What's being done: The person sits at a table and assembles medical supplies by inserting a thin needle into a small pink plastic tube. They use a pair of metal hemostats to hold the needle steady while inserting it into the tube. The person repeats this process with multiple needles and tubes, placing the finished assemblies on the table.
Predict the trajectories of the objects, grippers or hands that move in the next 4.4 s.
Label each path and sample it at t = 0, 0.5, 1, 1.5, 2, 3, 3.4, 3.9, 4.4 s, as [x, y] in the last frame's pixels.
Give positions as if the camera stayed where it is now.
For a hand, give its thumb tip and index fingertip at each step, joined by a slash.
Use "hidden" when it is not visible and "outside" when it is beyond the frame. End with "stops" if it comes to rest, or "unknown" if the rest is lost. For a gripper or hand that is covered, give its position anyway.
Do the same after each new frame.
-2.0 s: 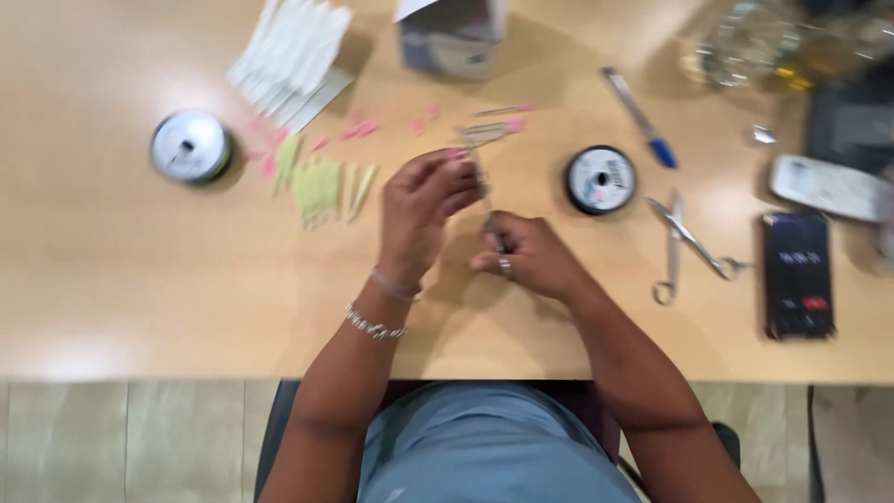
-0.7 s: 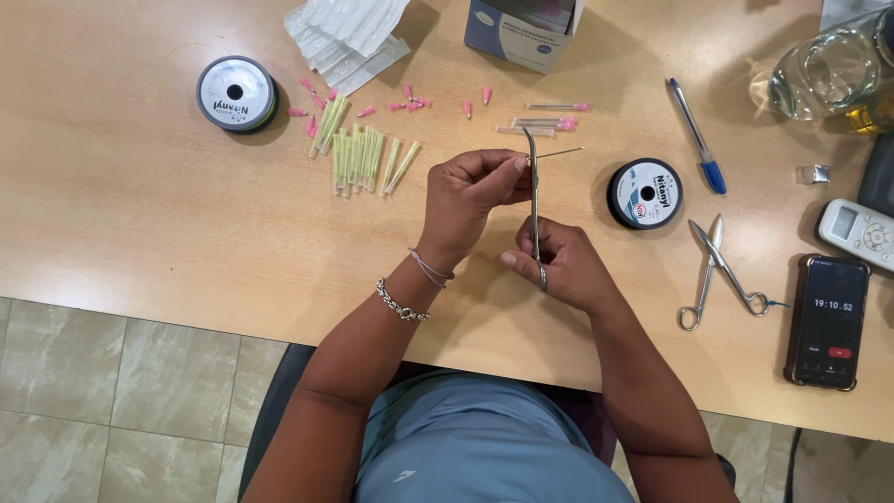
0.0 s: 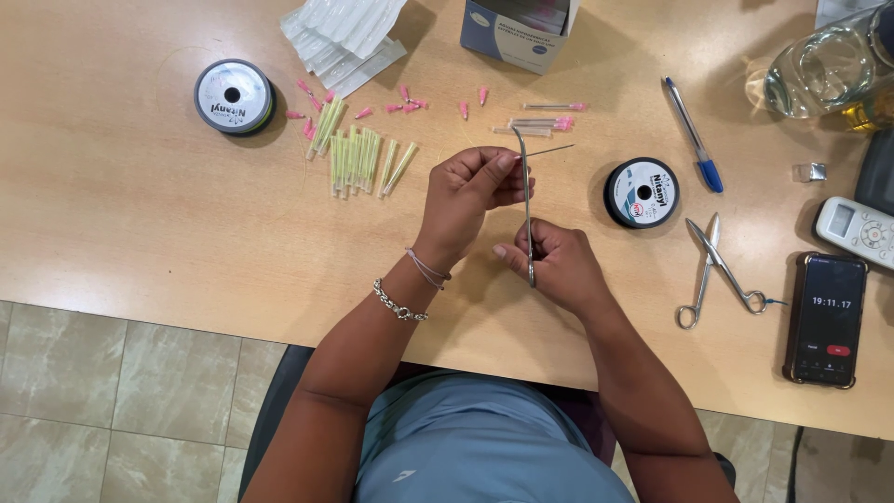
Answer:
curved metal hemostat: [528, 204] [528, 210] [523, 201] [526, 207] [550, 269] [547, 276] stops
thin metal needle: [549, 149] [541, 158] [546, 157] [544, 155] [534, 138] [628, 209] [686, 198] [752, 186] hidden
pink plastic needle hub: [515, 158] [516, 164] [515, 159] [516, 159] [508, 146] [559, 205] [494, 157] [422, 103] hidden
left hand: [509, 157]/[519, 160] [507, 159]/[518, 167] [512, 159]/[514, 164] [510, 156]/[519, 159] [497, 144]/[511, 148] [548, 196]/[553, 204] [282, 88]/[289, 82] [420, 105]/[407, 95] [470, 115]/[460, 97]
right hand: [497, 249]/[524, 260] [505, 264]/[517, 278] [496, 241]/[523, 250] [499, 257]/[518, 265] [570, 328]/[586, 269] [662, 197]/[658, 214] [792, 185]/[786, 198] [726, 172]/[728, 183] [624, 182]/[625, 183]

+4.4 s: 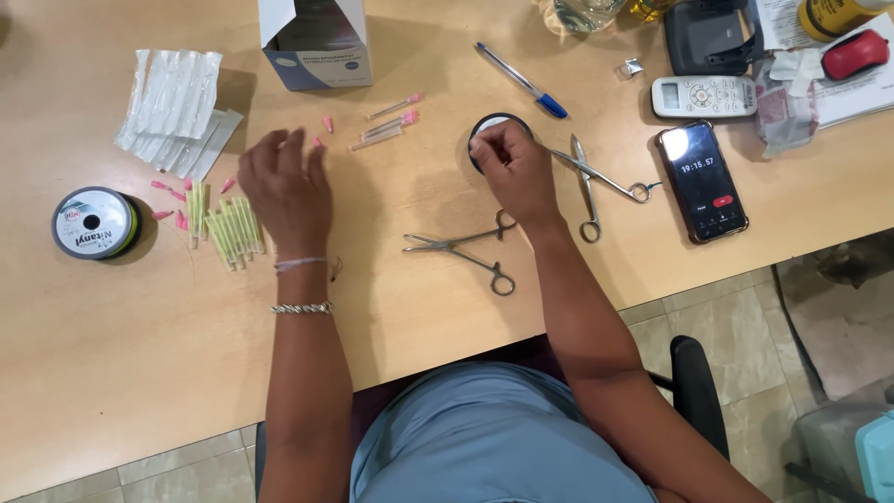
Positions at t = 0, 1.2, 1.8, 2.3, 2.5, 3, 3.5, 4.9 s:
thin metal needle: hidden hidden hidden [419, 177] [431, 184] [431, 193] [431, 195] [428, 218]
left hand: [325, 147]/[306, 135] [485, 237]/[481, 241] [434, 213]/[431, 198] [420, 203]/[424, 190] [426, 205]/[430, 194] [430, 210]/[433, 197] stops
right hand: [476, 144]/[477, 145] [506, 242]/[511, 241] [507, 211]/[555, 180] [431, 157]/[416, 154] [440, 162]/[432, 164] [433, 172]/[436, 175] stops

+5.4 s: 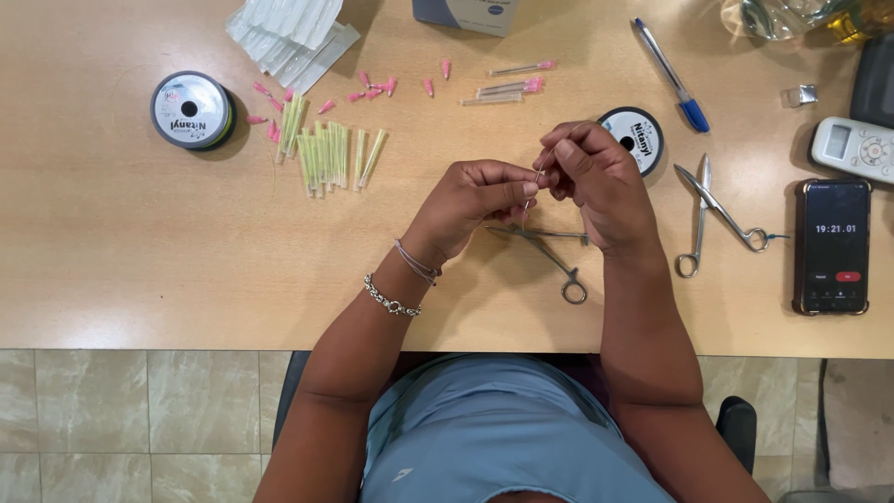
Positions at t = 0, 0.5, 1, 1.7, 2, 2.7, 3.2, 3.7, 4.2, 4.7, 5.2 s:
metal scissors: [710, 207] [710, 207] [703, 210] [743, 239] [603, 280] [682, 241] [708, 224] stops
thin metal needle: [529, 200] [527, 198] [636, 189] [616, 177] [614, 176] [609, 173] [521, 161] [526, 177] [531, 185] stops
thin yellowish nylon thread: hidden hidden hidden hidden hidden hidden [515, 131] [523, 147] [530, 162] stops
left hand: [534, 189]/[539, 181] [531, 185]/[535, 175] [637, 174]/[639, 172] [613, 173]/[615, 169] [612, 172]/[614, 173] [604, 167]/[608, 166] [521, 165]/[530, 156] [527, 178]/[533, 173] [535, 185]/[537, 182] stops
right hand: [557, 143]/[550, 149] [585, 191]/[585, 181] [692, 265]/[731, 240] [684, 268]/[714, 267] [556, 311]/[589, 290] [641, 287]/[685, 267] [690, 276]/[748, 251] [531, 141]/[526, 143] [539, 141]/[537, 150] [540, 145]/[540, 146] [544, 139]/[544, 143]

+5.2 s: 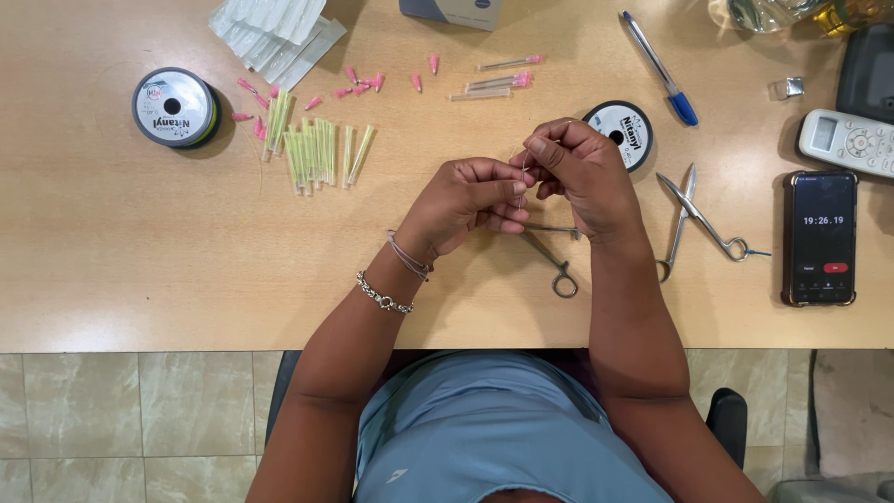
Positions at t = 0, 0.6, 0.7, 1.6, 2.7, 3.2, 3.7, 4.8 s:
curved metal hemostat: [536, 239] [536, 239] [536, 239] [536, 239] [536, 239] [536, 239] [538, 236] [655, 195]
thin metal needle: [522, 187] [524, 186] [524, 186] [500, 166] [500, 152] [450, 117] [471, 127] [470, 128]
thin yellowish nylon thread: [524, 162] [524, 161] [524, 159] [507, 126] [501, 124] [440, 87] [469, 98] [467, 97]
left hand: [526, 188]/[529, 184] [525, 188]/[528, 183] [524, 187]/[528, 183] [505, 161]/[511, 151] [502, 157]/[509, 147] [450, 123]/[459, 111] [471, 138]/[480, 128] [470, 139]/[479, 130]

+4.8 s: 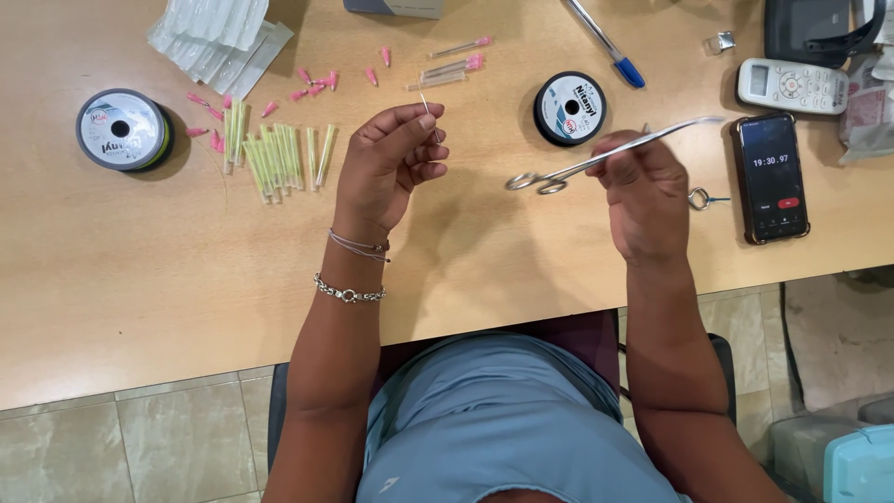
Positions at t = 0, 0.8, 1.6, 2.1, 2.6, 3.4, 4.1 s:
curved metal hemostat: [612, 154] [554, 263] [519, 379] [543, 241] [491, 140] [481, 150] [483, 150]
thin metal needle: [427, 110] [437, 124] [444, 125] [446, 126] [449, 122] [471, 142] [472, 136]
thin yellowish nylon thread: [420, 80] [429, 91] [434, 92] [437, 92] [443, 88] hidden hidden
left hand: [429, 120]/[436, 111] [434, 124]/[445, 115] [443, 128]/[452, 118] [445, 127]/[453, 119] [448, 126]/[453, 115] [464, 145]/[471, 134] [465, 147]/[472, 130]
right hand: [615, 150]/[603, 140] [552, 250]/[550, 259] [544, 391]/[501, 410] [544, 304]/[519, 271] [544, 179]/[481, 208] [534, 191]/[478, 217] [554, 195]/[480, 222]

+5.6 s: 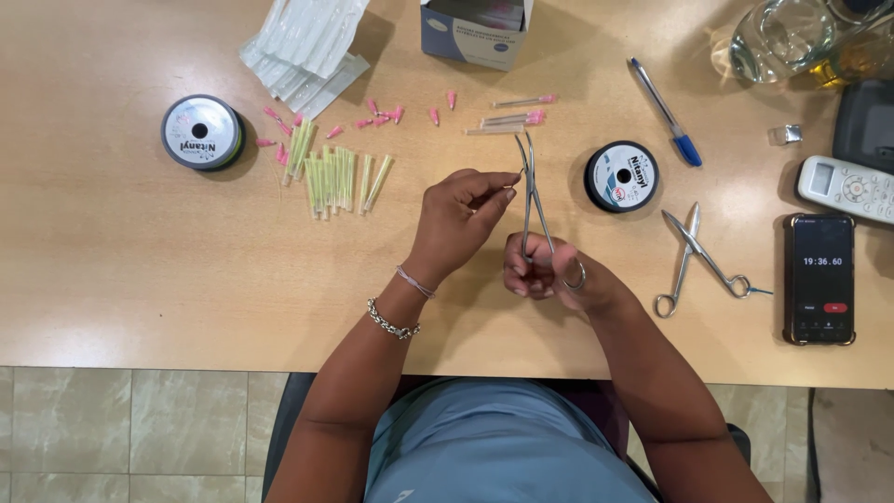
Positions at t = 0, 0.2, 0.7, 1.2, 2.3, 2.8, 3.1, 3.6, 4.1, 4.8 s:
curved metal hemostat: [534, 207] [529, 211] [535, 209] [534, 207] [538, 206] [535, 207] [534, 207] [532, 210] [525, 227] [523, 227]
thin metal needle: [514, 182] [502, 169] [507, 173] [520, 187] [516, 178] [522, 193] [521, 187] [513, 183] [487, 166] [492, 180]
thin yellowish nylon thread: hidden hidden [509, 150] hidden hidden hidden hidden [473, 151] hidden hidden
left hand: [507, 192]/[513, 175] [501, 179]/[503, 165] [504, 181]/[508, 170] [514, 196]/[520, 179] [512, 189]/[518, 176] [517, 199]/[523, 183] [514, 199]/[520, 178] [507, 195]/[513, 175] [481, 179]/[490, 162] [486, 193]/[497, 172]
right hand: [572, 252]/[518, 272] [572, 257]/[509, 272] [581, 256]/[507, 267] [596, 251]/[515, 272] [596, 244]/[513, 268] [591, 244]/[514, 270] [586, 245]/[516, 272] [566, 242]/[533, 271] [517, 294]/[530, 284] [515, 291]/[535, 290]

